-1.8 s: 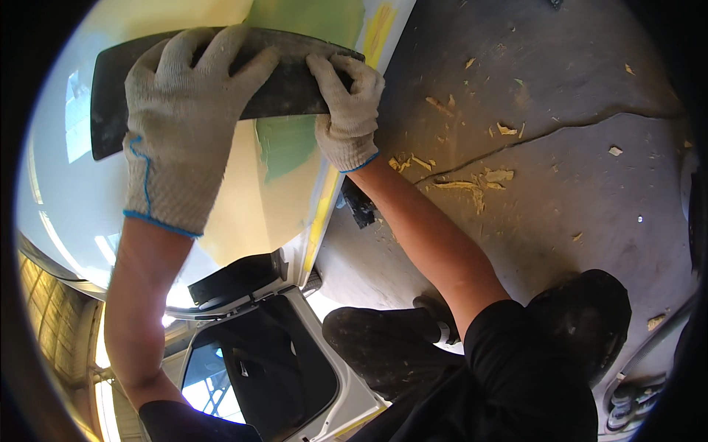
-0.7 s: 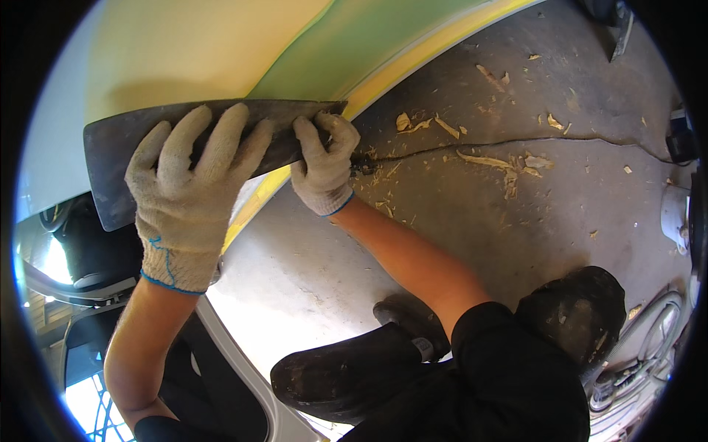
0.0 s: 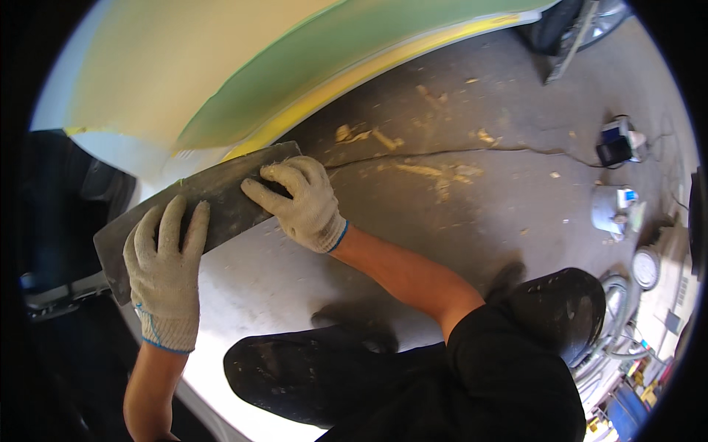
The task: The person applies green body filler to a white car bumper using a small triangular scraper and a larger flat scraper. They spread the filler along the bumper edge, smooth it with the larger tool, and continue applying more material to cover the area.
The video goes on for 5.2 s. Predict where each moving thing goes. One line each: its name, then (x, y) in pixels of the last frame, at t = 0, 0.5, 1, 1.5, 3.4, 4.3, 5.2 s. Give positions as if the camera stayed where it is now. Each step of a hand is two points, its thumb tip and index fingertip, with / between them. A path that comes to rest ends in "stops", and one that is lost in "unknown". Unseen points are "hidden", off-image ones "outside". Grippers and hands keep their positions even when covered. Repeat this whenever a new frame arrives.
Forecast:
large flat dark metal scraper: (205, 210) outside hidden hidden outside (148, 186) outside
left hand: (181, 242)/(196, 207) (491, 9)/(515, 12) unknown
right hand: (273, 197)/(250, 187) (497, 82)/(510, 43) (543, 14)/(573, 7) (536, 4)/outside (384, 49)/(418, 12) (198, 180)/(184, 168) (480, 41)/(515, 21)

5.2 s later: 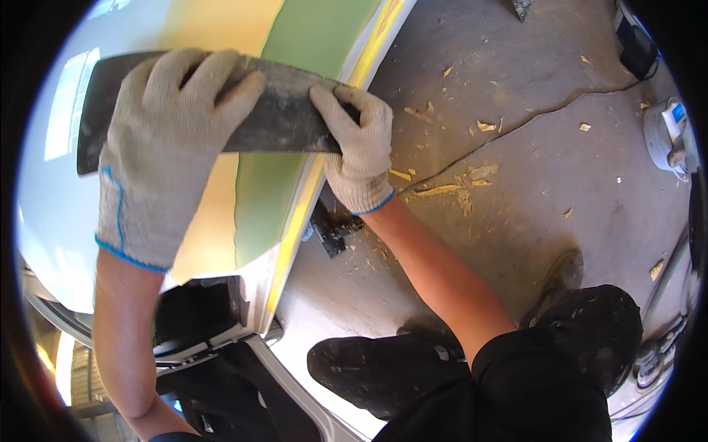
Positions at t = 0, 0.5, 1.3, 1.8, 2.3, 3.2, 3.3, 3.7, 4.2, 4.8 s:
large flat dark metal scraper: (227, 105) outside outside outside outside outside outside outside outside outside
left hand: (199, 116)/(246, 73) outside outside unknown
right hand: (321, 129)/(315, 93) (361, 5)/outside (351, 30)/outside (371, 11)/outside (412, 8)/outside (392, 9)/outside (400, 8)/outside (404, 10)/outside (399, 12)/outside (338, 32)/outside

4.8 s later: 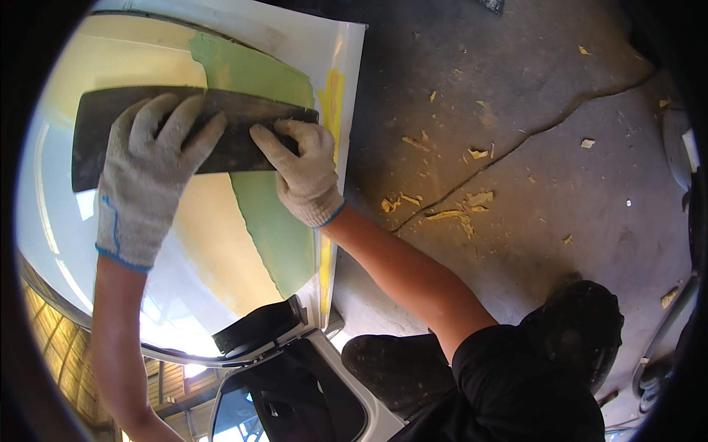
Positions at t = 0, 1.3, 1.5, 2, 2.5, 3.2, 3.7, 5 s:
large flat dark metal scraper: (199, 130) (302, 52) (299, 58) (190, 112) (186, 91) (192, 90) (219, 184) (194, 103)
left hand: (178, 150)/(217, 114) (174, 127)/(221, 86) (200, 77)/(248, 46) (157, 125)/(195, 74) (154, 102)/(206, 52) (167, 102)/(214, 61) (203, 193)/(231, 161) (165, 111)/(218, 70)
right hand: (288, 159)/(256, 134) (356, 98)/(331, 80) (353, 105)/(327, 83) (305, 134)/(278, 98) (298, 127)/(271, 83) (297, 131)/(266, 95) (311, 185)/(285, 164) (303, 137)/(268, 104)

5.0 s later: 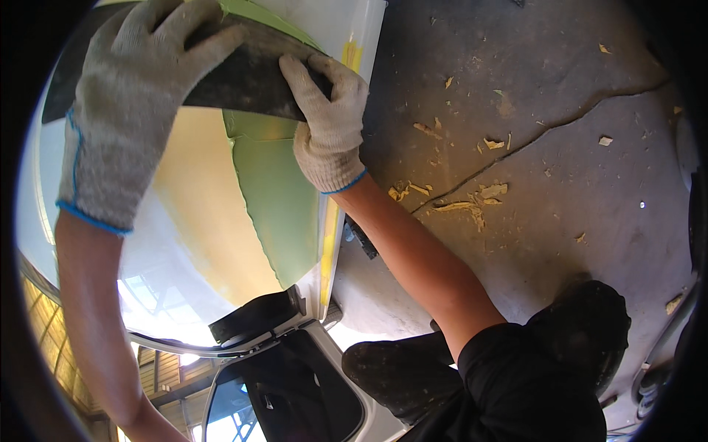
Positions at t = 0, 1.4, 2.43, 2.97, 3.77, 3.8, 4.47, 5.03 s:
large flat dark metal scraper: (199, 61) (215, 107) (260, 267) (282, 291) (289, 301) (282, 300) (205, 51) (203, 90)
left hand: (166, 68)/(231, 23) (205, 119)/(246, 84) (269, 277)/(276, 264) (285, 296)/(288, 286) (285, 318)/(284, 303) (277, 316)/(275, 300) (172, 61)/(234, 20) (190, 92)/(238, 61)
right hand: (318, 108)/(283, 66) (319, 134)/(291, 101) (318, 249)/(299, 244) (311, 273)/(305, 277) (334, 283)/(318, 280) (331, 281)/(316, 276) (313, 105)/(300, 60) (308, 124)/(288, 85)

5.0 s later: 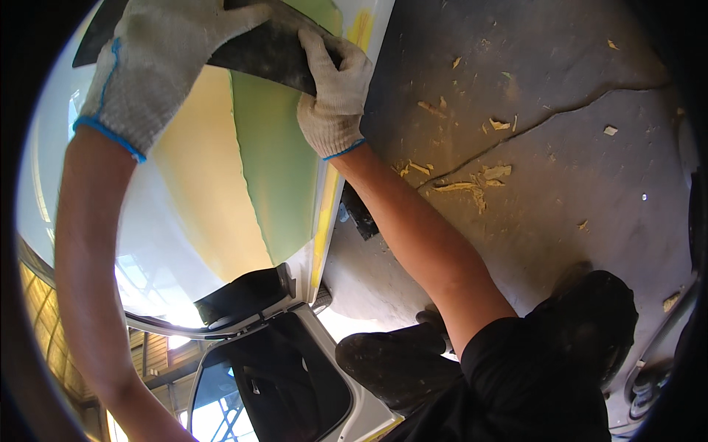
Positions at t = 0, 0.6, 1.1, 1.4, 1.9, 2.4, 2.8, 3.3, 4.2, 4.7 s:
large flat dark metal scraper: (219, 28) (230, 160) outside (216, 29) outside (236, 133) (249, 194) (262, 238) (281, 273) (343, 268)
left hand: (206, 27)/(261, 0) (227, 170)/(258, 133) outside (174, 35)/outside (186, 4)/outside (228, 146)/(258, 112) (253, 209)/(266, 186) (265, 248)/(273, 235) (278, 287)/(280, 276) (335, 273)/(341, 264)
right hand: (322, 75)/(307, 31) (331, 162)/(308, 132) (323, 49)/outside (326, 70)/(297, 23) (322, 50)/(297, 3) (320, 139)/(296, 114) (318, 187)/(296, 172) (318, 225)/(296, 218) (304, 262)/(294, 263) (358, 264)/(357, 259)

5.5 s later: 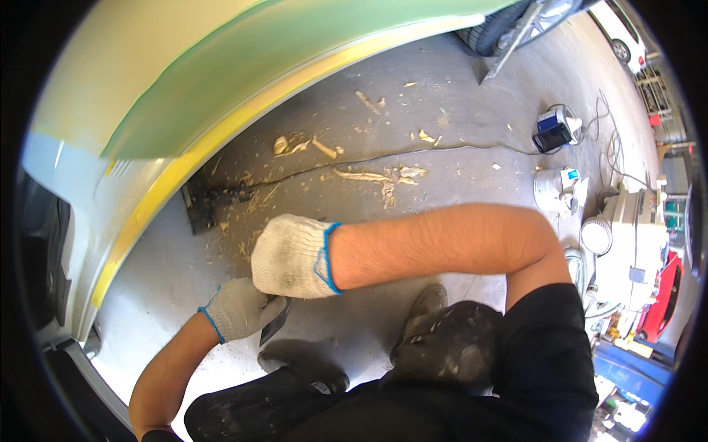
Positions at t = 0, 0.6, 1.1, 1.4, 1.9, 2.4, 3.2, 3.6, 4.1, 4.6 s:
large flat dark metal scraper: (274, 318) (308, 236) (311, 233) (302, 246) (304, 238) (313, 230) (255, 245) (250, 261) (237, 258) (240, 260)
left hand: (283, 303)/(278, 295) (322, 253)/(324, 231) (317, 247)/(313, 236) (311, 256)/(307, 244) (312, 253)/(308, 238) (315, 253)/(309, 236) (266, 264)/(255, 230) (249, 279)/(246, 263) (234, 271)/(235, 281) (237, 273)/(238, 275)
right hand: (287, 278)/(285, 272) (390, 153)/(379, 136) (375, 179)/(364, 171) (361, 188)/(351, 183) (360, 194)/(349, 190) (357, 201)/(346, 195) (377, 278)/(372, 277) (311, 284)/(307, 281) (332, 287)/(331, 282) (409, 216)/(409, 214)

